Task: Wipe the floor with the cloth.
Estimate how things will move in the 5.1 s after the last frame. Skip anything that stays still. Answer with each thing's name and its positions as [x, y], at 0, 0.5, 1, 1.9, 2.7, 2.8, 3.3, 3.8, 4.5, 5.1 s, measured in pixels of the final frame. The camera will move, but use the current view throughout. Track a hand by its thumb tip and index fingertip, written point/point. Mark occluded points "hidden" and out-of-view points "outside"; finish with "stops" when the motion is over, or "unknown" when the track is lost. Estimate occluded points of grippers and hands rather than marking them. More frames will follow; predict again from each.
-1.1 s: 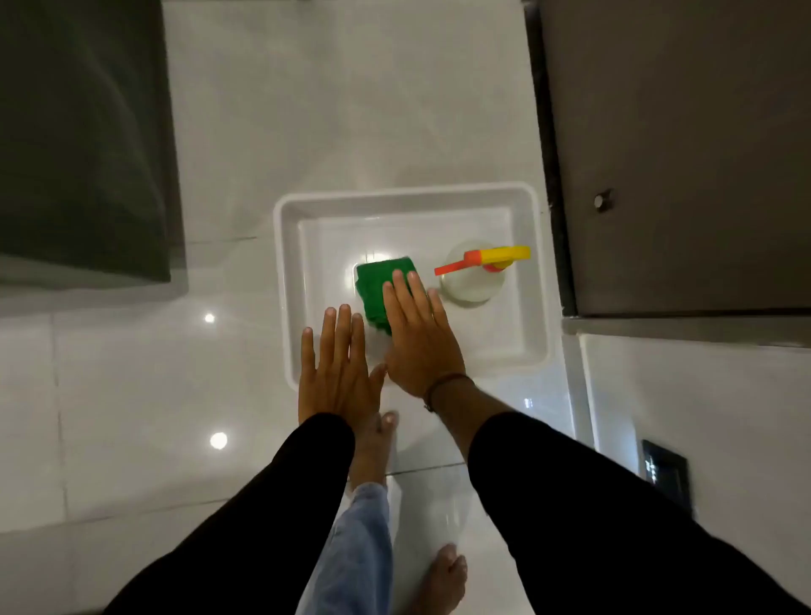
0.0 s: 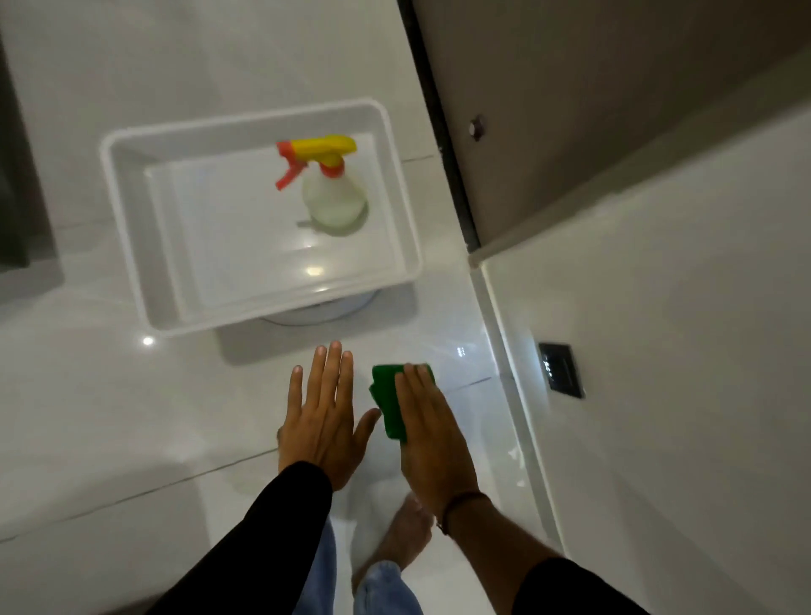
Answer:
green cloth: [400, 399] [445, 353] [455, 332] [476, 353] [491, 403] [483, 377] [476, 349] [474, 344] [469, 326] [464, 311]
left hand: [378, 404]/[342, 360] [417, 360]/[403, 327] [422, 341]/[407, 312] stops
right hand: [402, 441]/[408, 380] [457, 369]/[449, 340] [429, 345]/[447, 315] [468, 358]/[470, 332] [474, 403]/[483, 382] [469, 375]/[475, 352] [470, 354]/[474, 328] [465, 339]/[470, 316] [461, 327]/[465, 301] [458, 315]/[461, 290]

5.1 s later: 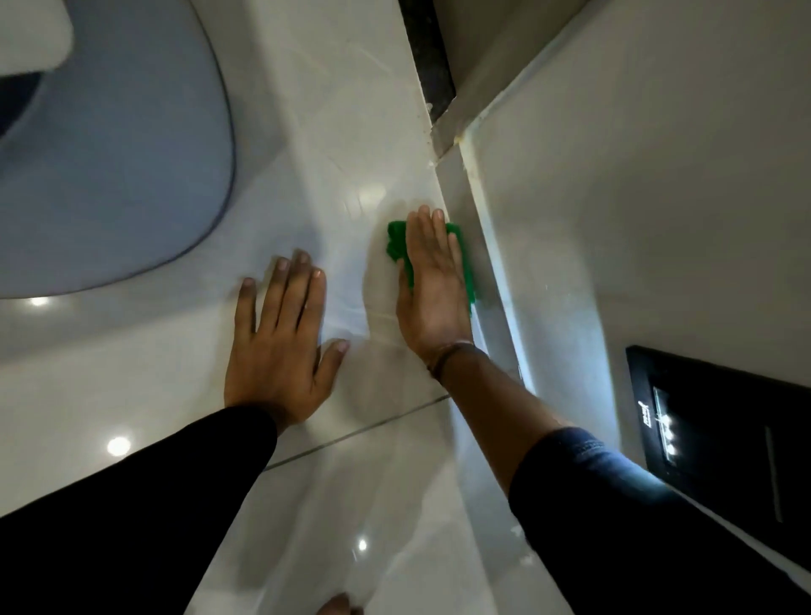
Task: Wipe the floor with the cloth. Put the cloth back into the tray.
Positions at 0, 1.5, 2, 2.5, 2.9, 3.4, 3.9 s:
green cloth: [431, 260] [469, 384] [474, 402] [495, 477] outside hidden hidden
left hand: [336, 333]/[305, 268] [334, 336]/[305, 270] [333, 336]/[304, 271] [319, 359]/[297, 286] outside unknown
right hand: [418, 267]/[425, 214] [451, 383]/[461, 331] [463, 416]/[466, 364] [486, 494]/[502, 447] outside/[313, 587] unknown

